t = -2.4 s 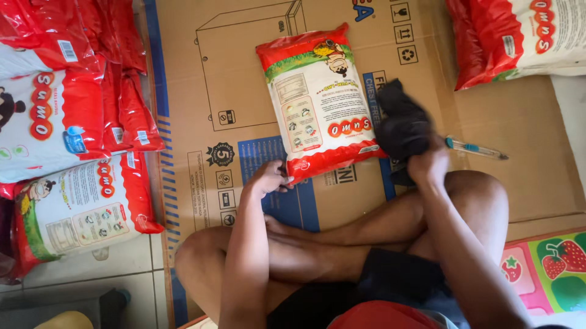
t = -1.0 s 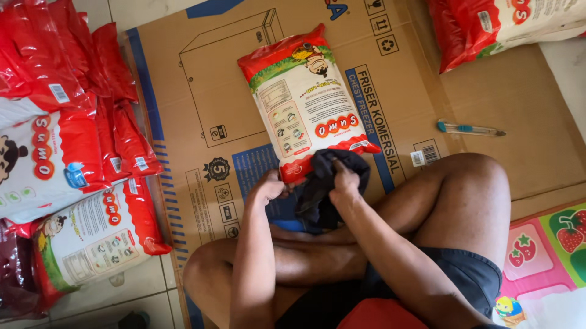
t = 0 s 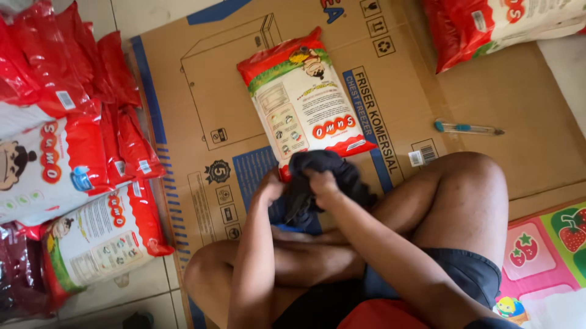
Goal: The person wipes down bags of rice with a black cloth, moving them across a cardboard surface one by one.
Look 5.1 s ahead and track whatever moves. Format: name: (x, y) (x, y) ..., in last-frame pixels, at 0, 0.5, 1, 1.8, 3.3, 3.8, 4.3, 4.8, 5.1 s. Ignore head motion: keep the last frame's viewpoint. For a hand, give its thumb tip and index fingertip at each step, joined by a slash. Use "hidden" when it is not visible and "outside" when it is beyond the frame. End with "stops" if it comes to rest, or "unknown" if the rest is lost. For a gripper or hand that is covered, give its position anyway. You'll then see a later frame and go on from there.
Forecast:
black cloth: (316, 183) (364, 165) (365, 118) (296, 46) (344, 131) (291, 64) (327, 52) (348, 123) (345, 113)
left hand: (301, 186)/(295, 173) (302, 183)/(293, 177) (293, 184)/(287, 178) (296, 187)/(286, 174) (292, 179)/(279, 166) (303, 154)/(273, 139) (300, 150)/(272, 139) (302, 156)/(271, 139) (301, 157)/(272, 143)
right hand: (302, 166)/(305, 169) (368, 148)/(369, 155) (366, 156)/(379, 136) (272, 70)/(290, 46) (321, 158)/(337, 135) (265, 94)/(266, 68) (305, 67)/(323, 38) (330, 127)/(358, 121) (324, 100)/(345, 101)

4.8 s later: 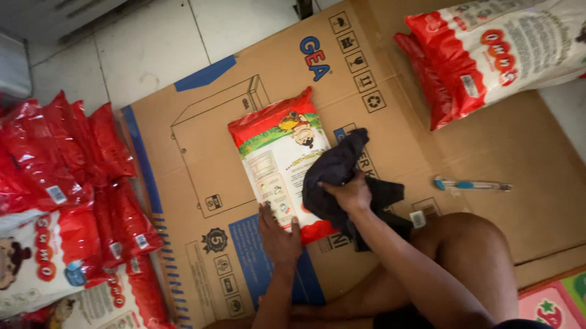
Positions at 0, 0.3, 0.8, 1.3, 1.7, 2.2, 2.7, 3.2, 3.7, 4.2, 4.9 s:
black cloth: (343, 183) (339, 176) (315, 113) (306, 203) (288, 125) (271, 117) (333, 159) (310, 211) (276, 224) (234, 143) (337, 182)
left hand: (297, 226)/(265, 210) (297, 226)/(267, 212) (298, 226)/(267, 214) (253, 231)/(254, 218) (273, 232)/(263, 222) (273, 232)/(263, 223) (270, 231)/(263, 222) (282, 251)/(284, 246) (286, 257)/(289, 259) (292, 255)/(289, 260) (286, 252)/(285, 254)
right hand: (325, 190)/(354, 177) (316, 166)/(338, 161) (288, 107)/(308, 104) (304, 249)/(286, 215) (249, 140)/(264, 117) (241, 141)/(253, 123) (314, 164)/(329, 147) (299, 254)/(290, 226) (274, 250)/(261, 235) (229, 164)/(227, 142) (324, 182)/(337, 162)

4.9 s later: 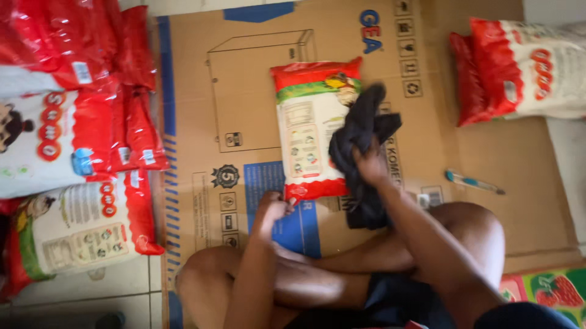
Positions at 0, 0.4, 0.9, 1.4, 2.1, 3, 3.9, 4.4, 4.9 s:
black cloth: (363, 151) (370, 181) (374, 156) (342, 111) (331, 156) (353, 173) (357, 164) (312, 166) (321, 154)
left hand: (296, 205)/(292, 208) (298, 202)/(291, 207) (299, 196)/(288, 193) (304, 194)/(290, 185) (297, 194)/(294, 186) (300, 205)/(289, 191) (292, 211)/(287, 195) (280, 209)/(282, 196) (288, 210)/(291, 201)
right hand: (353, 147)/(369, 133) (357, 187)/(383, 176) (363, 188)/(379, 166) (312, 105)/(329, 87) (322, 176)/(325, 148) (347, 200)/(345, 181) (365, 192)/(346, 171) (301, 214)/(292, 191) (302, 181)/(310, 148)

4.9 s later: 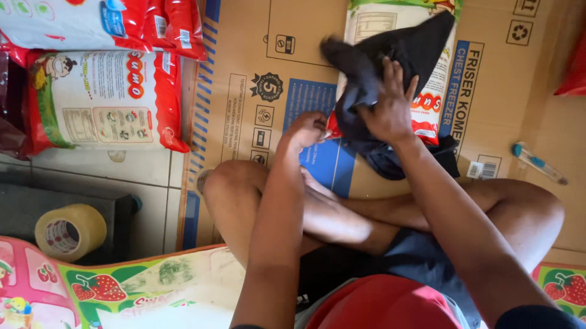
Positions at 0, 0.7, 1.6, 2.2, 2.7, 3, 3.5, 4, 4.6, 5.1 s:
black cloth: (389, 87) (370, 79) (365, 78) (442, 110) (390, 99) (382, 95) (472, 119) (410, 73) (365, 12) (413, 32)
red and white rice bag: (396, 64) (395, 61) (400, 64) (398, 57) (401, 53) (398, 51) (400, 54) (400, 47) (403, 47) (403, 51)
left hand: (327, 143)/(334, 134) (325, 134)/(331, 128) (324, 136)/(330, 130) (333, 131)/(331, 126) (331, 141)/(329, 137) (325, 140)/(327, 136) (333, 143)/(329, 137) (347, 126)/(338, 108) (341, 127)/(341, 104) (340, 124)/(338, 104)
right hand: (355, 114)/(378, 77) (338, 127)/(349, 87) (334, 133)/(340, 88) (452, 145)/(449, 121) (347, 148)/(357, 111) (371, 132)/(353, 112) (465, 135)/(477, 117) (382, 79)/(418, 35) (343, 12)/outside (416, 12)/outside

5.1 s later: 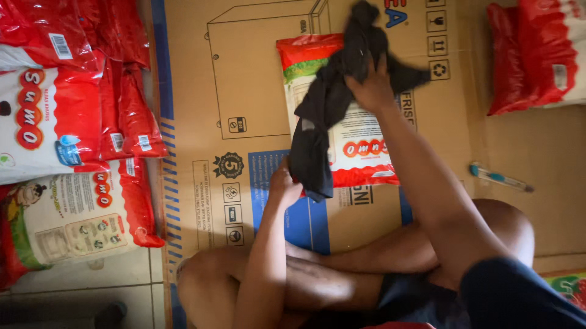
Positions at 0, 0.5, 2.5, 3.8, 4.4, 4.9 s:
black cloth: (343, 91) (367, 162) hidden (355, 219) (356, 226) (359, 235)
red and white rice bag: (337, 111) (334, 105) (442, 73) stops
red and white rice bag: hidden hidden outside outside (345, 251) (313, 118)
left hand: (302, 182)/(297, 163) (300, 179)/(299, 166) (182, 73)/(187, 81) outside outside/(318, 281) (284, 165)/(281, 167)
right hand: (339, 77)/(363, 51) (364, 173)/(387, 159) unknown

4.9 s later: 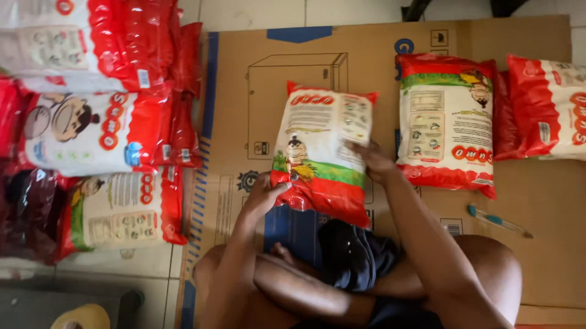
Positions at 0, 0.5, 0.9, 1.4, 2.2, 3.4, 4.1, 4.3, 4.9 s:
black cloth: (355, 256) (343, 258) (406, 226) (332, 211) (327, 220) (367, 217) (377, 210) (390, 204) (306, 163)
red and white rice bag: (324, 151) (322, 155) (329, 164) (335, 162) (335, 158) (306, 171) (300, 173) (310, 170) (321, 159)
left hand: (296, 187)/(294, 189) (309, 191)/(291, 186) (348, 225)/(344, 215) (346, 243)/(342, 237) (340, 241)/(337, 242) (267, 187)/(248, 190) (269, 192)/(249, 192) (285, 196)/(274, 191) (264, 171)/(269, 175)
right hand: (345, 151)/(351, 141) (340, 277)/(361, 224) (425, 233)/(419, 220) (348, 245)/(330, 227) (327, 230)/(319, 210) (358, 178)/(370, 181) (396, 169)/(408, 165) (425, 173)/(419, 169) (288, 207)/(285, 184)

